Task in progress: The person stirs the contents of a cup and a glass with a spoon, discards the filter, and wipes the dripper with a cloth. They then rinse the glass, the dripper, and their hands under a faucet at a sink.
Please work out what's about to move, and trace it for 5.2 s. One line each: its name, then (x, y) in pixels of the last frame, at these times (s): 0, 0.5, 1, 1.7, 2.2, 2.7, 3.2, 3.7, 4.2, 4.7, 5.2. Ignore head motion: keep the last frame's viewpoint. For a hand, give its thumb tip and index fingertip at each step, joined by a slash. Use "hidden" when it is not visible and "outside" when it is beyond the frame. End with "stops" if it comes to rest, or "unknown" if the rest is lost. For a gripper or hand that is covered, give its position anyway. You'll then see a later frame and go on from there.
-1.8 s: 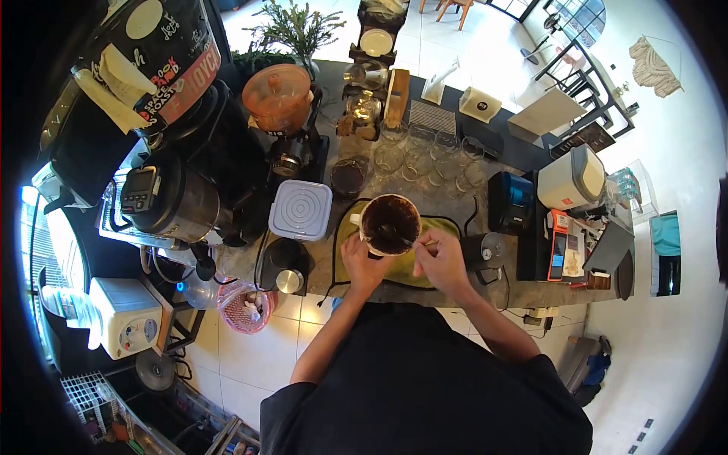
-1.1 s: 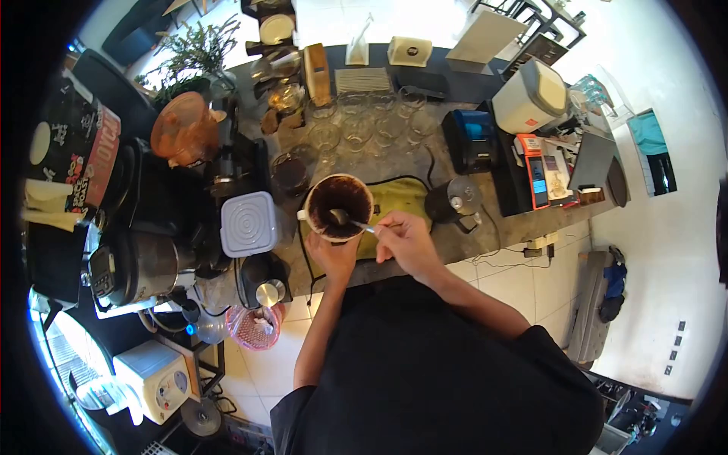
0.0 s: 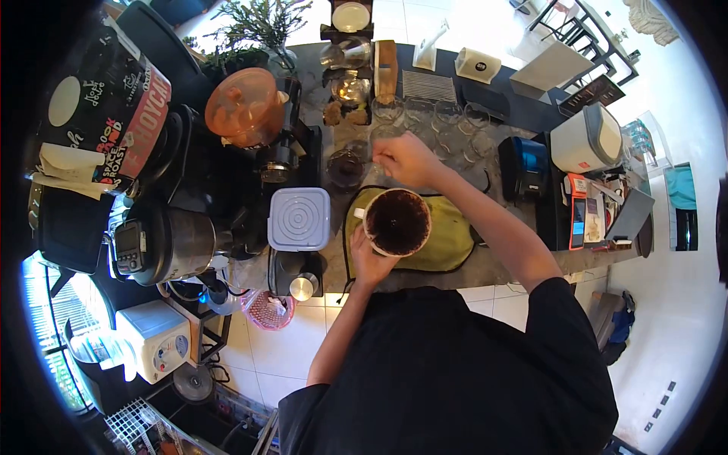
metal spoon: (366, 163) (364, 162) (368, 161) (389, 175) (400, 212) (414, 226) (412, 226) (412, 227) (411, 224) (419, 215) (420, 217)
right hand: (377, 159)/(380, 162) (383, 165)/(387, 160) (388, 163)/(391, 161) (428, 166)/(429, 172) (437, 206)/(427, 203) (445, 227)/(432, 220) (427, 233)/(426, 230) (432, 228)/(428, 227) (432, 223)/(430, 222) (445, 214)/(440, 214) (449, 219)/(444, 217)

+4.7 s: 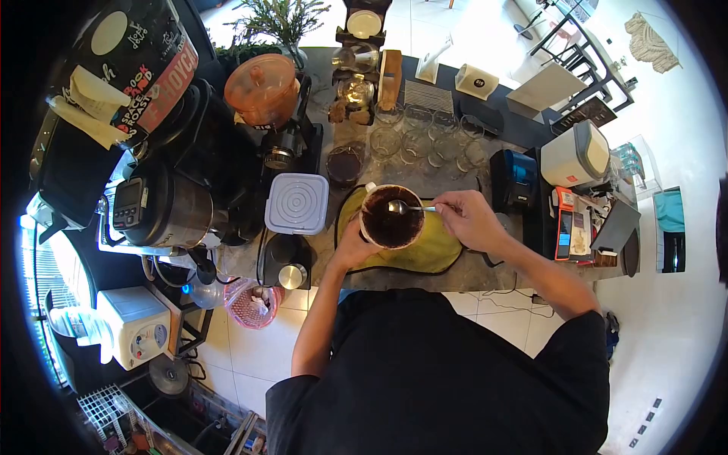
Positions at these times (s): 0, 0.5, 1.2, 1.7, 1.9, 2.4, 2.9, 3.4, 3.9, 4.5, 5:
metal spoon: (413, 208) (414, 210) (376, 153) (355, 155) hidden hidden hidden hidden hidden hidden hidden
right hand: (438, 208)/(433, 209) (441, 213)/(437, 211) (400, 151)/(396, 151) (368, 156)/(367, 155) (375, 169)/(372, 163) (383, 199)/(380, 196) (419, 243)/(416, 239) (415, 246)/(416, 240) (408, 235)/(409, 230) (405, 207)/(407, 201) (406, 216)/(408, 209)

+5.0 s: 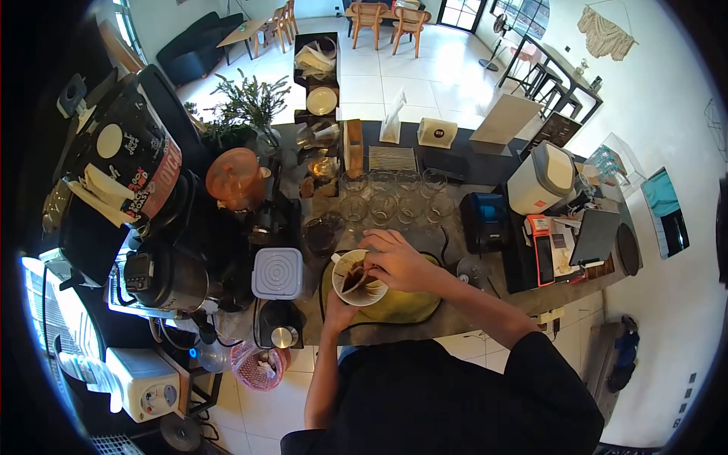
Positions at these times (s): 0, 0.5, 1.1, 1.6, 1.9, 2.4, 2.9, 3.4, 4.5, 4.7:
white ceramic coffee dripper: (359, 278) (361, 276) (362, 277) (362, 277) (361, 277) (364, 278) (363, 276) (367, 278) (229, 441) (226, 439)
paper filter with coffee grounds: (358, 275) (353, 271) (362, 266) (364, 267) (365, 263) (369, 267) (370, 266) (370, 271) (200, 452) (185, 444)
left hand: (372, 296)/(356, 269) (368, 294)/(361, 277) (367, 298)/(359, 279) (379, 299)/(340, 269) (374, 291)/(347, 270) (378, 291)/(356, 271) (382, 285)/(355, 263) (378, 286)/(361, 270) (241, 432)/(223, 430) (239, 431)/(221, 434)
right hand: (371, 275)/(372, 268) (373, 275)/(373, 270) (377, 266)/(378, 260) (375, 261)/(379, 254) (377, 257)/(381, 251) (377, 258)/(381, 253) (377, 260)/(381, 254) (379, 265)/(383, 258) (192, 440)/(190, 439) (174, 432)/(173, 431)

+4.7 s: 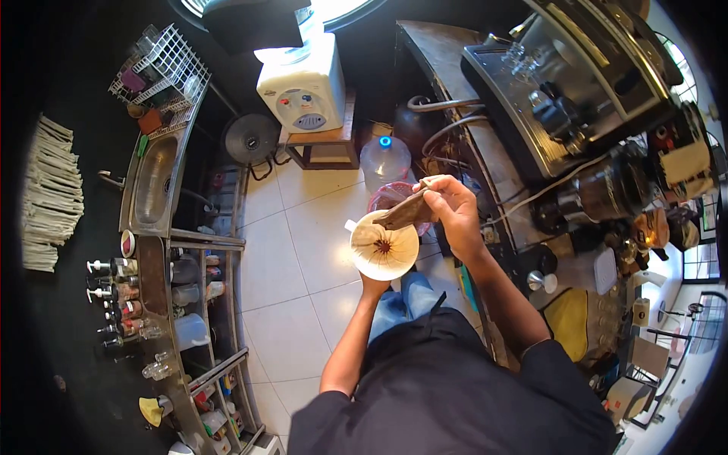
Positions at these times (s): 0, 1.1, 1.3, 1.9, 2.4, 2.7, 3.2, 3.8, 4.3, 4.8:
white ceramic coffee dripper: (383, 245) (329, 227) (294, 207) (150, 197) (132, 177) (161, 201) stops
small glass server with black handle: hidden hidden hidden (157, 218) (137, 212) (135, 207) (140, 191) (159, 171) stops
left hand: (399, 255)/(375, 229) (349, 222)/(329, 207) (303, 206)/(281, 196) (163, 204)/(149, 206) (143, 203)/(131, 212) (140, 198)/(131, 208) (142, 184)/(133, 191) (169, 183)/(168, 189) (171, 190)/(171, 195) (147, 194)/(149, 195)
right hand: (427, 194)/(426, 192) (355, 180)/(348, 168) (284, 208)/(264, 144) (138, 211)/(123, 176) (133, 184)/(122, 163) (162, 203)/(150, 193) (145, 175)/(151, 180) (157, 170)/(161, 169) (163, 182)/(166, 177) (163, 181)/(164, 181)

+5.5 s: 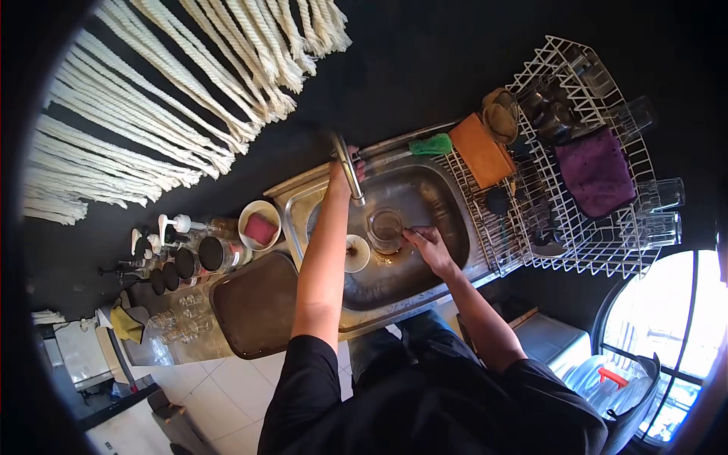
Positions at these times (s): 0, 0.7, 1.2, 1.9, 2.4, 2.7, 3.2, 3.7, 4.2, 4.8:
white ceramic coffee dripper: (355, 253) (355, 253) (355, 253) (358, 250) (378, 244) (377, 244) (356, 248) (356, 247) (384, 236) (365, 243)
small glass server with black handle: (386, 229) (374, 228) (369, 233) (375, 248) (396, 236) (395, 229) (387, 239) (394, 233) (412, 224) (417, 219)
left hand: (357, 146)/(357, 152) (337, 223)/(336, 221) (344, 272)/(336, 273) (358, 261)/(356, 254) (378, 251)/(377, 247) (376, 249)/(375, 247) (353, 259)/(353, 256) (348, 264)/(350, 257) (377, 246)/(379, 246) (369, 248)/(376, 242)
right hand: (406, 232)/(403, 243) (394, 226)/(394, 238) (388, 232)/(386, 241) (393, 241)/(395, 251) (385, 254)/(389, 247) (383, 244)/(388, 242) (392, 236)/(393, 236) (405, 229)/(409, 239) (412, 236)/(421, 236) (412, 239)/(423, 242)

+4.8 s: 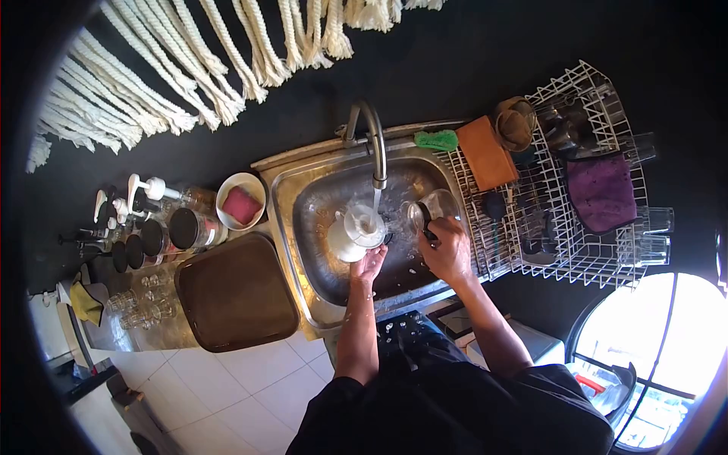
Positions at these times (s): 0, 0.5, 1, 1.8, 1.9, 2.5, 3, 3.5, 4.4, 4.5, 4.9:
white ceramic coffee dripper: (355, 233) (341, 237) (350, 238) (339, 244) (339, 241) (368, 183) (373, 169) (379, 164) (347, 239) (346, 246) (341, 245)
small glass server with black handle: (430, 213) (405, 226) (409, 223) (380, 229) (383, 229) (433, 223) (423, 222) (427, 224) (420, 232) (423, 229) (432, 225)
left hand: (359, 238)/(367, 233) (335, 248)/(337, 247) (336, 245)/(331, 246) (324, 244)/(319, 248) (323, 233)/(319, 234) (364, 169)/(374, 142) (361, 160)/(371, 137) (362, 146)/(373, 133) (333, 247)/(325, 242) (331, 251)/(323, 248) (334, 256)/(330, 248)
right hand: (422, 233)/(433, 238) (403, 238)/(409, 238) (412, 226)/(414, 219) (395, 222)/(400, 233) (397, 223)/(402, 234) (418, 245)/(422, 245) (410, 251)/(408, 251) (416, 249)/(417, 249) (417, 258)/(416, 254) (417, 252)/(416, 246) (421, 244)/(420, 240)

